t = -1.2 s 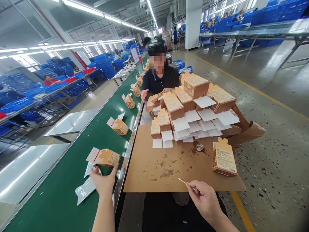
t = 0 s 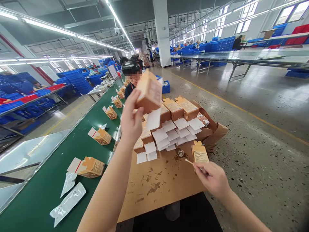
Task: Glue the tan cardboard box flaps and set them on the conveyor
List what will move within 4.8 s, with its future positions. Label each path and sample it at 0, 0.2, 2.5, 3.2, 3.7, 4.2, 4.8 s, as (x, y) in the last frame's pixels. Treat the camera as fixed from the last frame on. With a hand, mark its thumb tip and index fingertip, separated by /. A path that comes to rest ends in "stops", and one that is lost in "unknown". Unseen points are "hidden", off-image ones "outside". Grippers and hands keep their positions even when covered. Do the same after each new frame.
thin glue swab: (191, 163) (190, 152) (178, 190) (184, 182) (187, 157) (186, 153) (159, 201)
tan cardboard box: (149, 92) hidden (74, 200) (102, 144) stops
tan cardboard box: (164, 113) (164, 113) (164, 113) (164, 113) (127, 135) (132, 181) (136, 179)
right hand: (196, 166)/(193, 171) (193, 152)/(195, 159) (180, 189)/(181, 198) (188, 183)/(186, 190) (191, 156)/(193, 164) (185, 151)/(191, 158) (163, 199)/(164, 211)

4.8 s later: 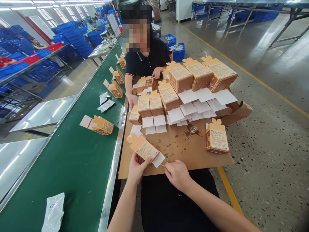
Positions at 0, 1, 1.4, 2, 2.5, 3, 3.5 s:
thin glue swab: (163, 166) (179, 163) (181, 160) (198, 148) (194, 130) (176, 154) (166, 164)
tan cardboard box: (144, 148) (127, 156) (91, 154) (93, 142) stops
tan cardboard box: (135, 115) (135, 115) (135, 115) (130, 128) (125, 141) (140, 147) (143, 150)
left hand: (151, 156)/(144, 151) (135, 159)/(121, 157) (106, 157)/(90, 157) unknown
right hand: (167, 165)/(167, 173) (183, 163)/(182, 170) (185, 160)/(184, 167) (203, 149)/(200, 154) (197, 130)/(197, 136) (181, 153)/(179, 158) (170, 164)/(170, 172)

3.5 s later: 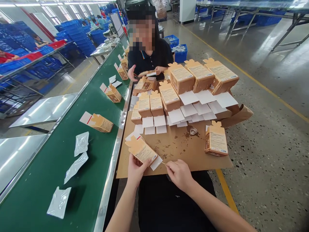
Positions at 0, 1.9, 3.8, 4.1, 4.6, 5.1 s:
thin glue swab: (165, 164) (179, 163) (173, 163) (180, 162) (183, 160) (165, 165)
tan cardboard box: (142, 150) (105, 113) stops
tan cardboard box: (137, 115) (131, 122) (81, 168) (80, 157) stops
tan cardboard box: hidden hidden (137, 115) (137, 115) (140, 128) (144, 146)
left hand: (150, 158)/(140, 151) (132, 126)/(132, 128) (99, 165)/(76, 172) (105, 155)/(90, 156) unknown
right hand: (169, 165)/(168, 173) (183, 163)/(182, 171) (178, 164)/(178, 173) (183, 162)/(182, 170) (187, 161)/(186, 169) (169, 165)/(169, 173)

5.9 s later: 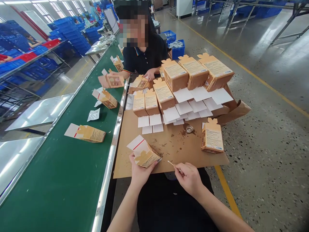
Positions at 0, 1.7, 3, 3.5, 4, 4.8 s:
thin glue swab: (173, 165) (178, 159) (173, 159) (175, 165) (182, 159) (194, 129)
tan cardboard box: (146, 155) (105, 91) stops
tan cardboard box: hidden hidden (142, 152) (116, 157) (90, 120) (90, 120)
tan cardboard box: hidden hidden hidden (134, 113) (134, 113) (121, 133)
right hand: (177, 166)/(177, 175) (182, 162)/(181, 168) (175, 160)/(175, 168) (177, 166)/(180, 175) (185, 159)/(184, 165) (196, 131)/(197, 136)

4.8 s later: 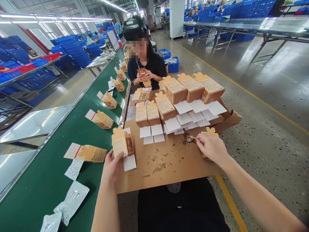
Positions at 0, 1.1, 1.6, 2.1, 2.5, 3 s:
thin glue swab: (193, 137) (176, 166) (176, 170) (178, 166) (181, 167) (188, 169)
tan cardboard box: (122, 143) hidden (136, 163) (87, 174) (93, 162) (93, 162)
tan cardboard box: hidden (134, 120) (134, 120) (134, 120) (134, 120) (126, 140)
right hand: (196, 139)/(197, 144) (178, 167)/(178, 174) (179, 171)/(179, 179) (183, 168)/(182, 175) (184, 168)/(184, 174) (193, 170)/(191, 178)

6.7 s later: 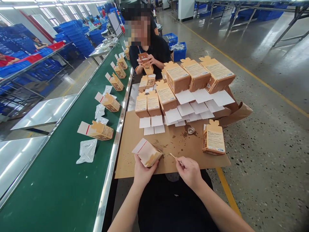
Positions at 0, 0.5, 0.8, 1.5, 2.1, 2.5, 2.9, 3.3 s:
thin glue swab: (174, 157) (173, 165) (181, 162) (177, 159) (168, 161) (162, 162) (169, 159) (175, 164)
tan cardboard box: (148, 153) (150, 153) (79, 173) (82, 155) stops
tan cardboard box: hidden hidden hidden (136, 112) (143, 145) (144, 143) (146, 147) (148, 152)
left hand: (156, 159)/(144, 153) (158, 157)/(146, 154) (103, 166)/(79, 175) (135, 112)/(133, 115) (149, 151)/(142, 146) (151, 149)/(144, 145) (155, 154)/(143, 146) (157, 159)/(147, 151)
right hand: (178, 159)/(176, 167) (177, 165)/(177, 174) (183, 163)/(185, 170) (181, 161)/(180, 168) (173, 163)/(171, 169) (164, 164)/(164, 171) (173, 161)/(172, 168) (178, 166)/(178, 174)

